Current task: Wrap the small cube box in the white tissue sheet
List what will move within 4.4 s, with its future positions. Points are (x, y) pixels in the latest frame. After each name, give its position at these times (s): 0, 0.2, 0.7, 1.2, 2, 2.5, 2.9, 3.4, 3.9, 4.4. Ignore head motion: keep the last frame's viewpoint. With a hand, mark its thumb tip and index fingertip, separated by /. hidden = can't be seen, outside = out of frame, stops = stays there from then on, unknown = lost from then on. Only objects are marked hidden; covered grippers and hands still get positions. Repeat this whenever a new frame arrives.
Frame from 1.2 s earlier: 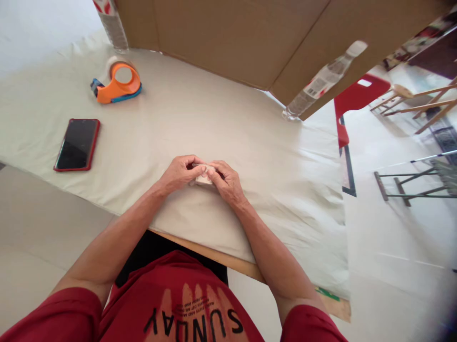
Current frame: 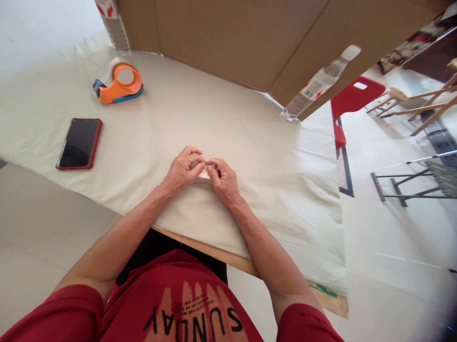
white tissue sheet: (204, 175) (204, 174) (206, 171) (208, 170) (211, 169) (214, 171) (209, 168) (212, 165) (213, 163) (212, 161)
left hand: (202, 163)/(205, 164) (202, 163)/(205, 165) (204, 168)/(200, 151) (209, 180)/(210, 151) (208, 179)/(209, 146) (209, 171)/(209, 165) (205, 165)/(207, 163) (204, 164)/(203, 156) (195, 162)/(193, 165) (180, 149)/(178, 144)
right hand: (208, 166)/(205, 165) (208, 167)/(205, 165) (212, 166)/(216, 153) (221, 160)/(218, 156) (225, 159)/(224, 165) (239, 151)/(237, 156) (238, 152)/(237, 155) (224, 164)/(221, 165) (228, 160)/(225, 163) (243, 158)/(247, 151)

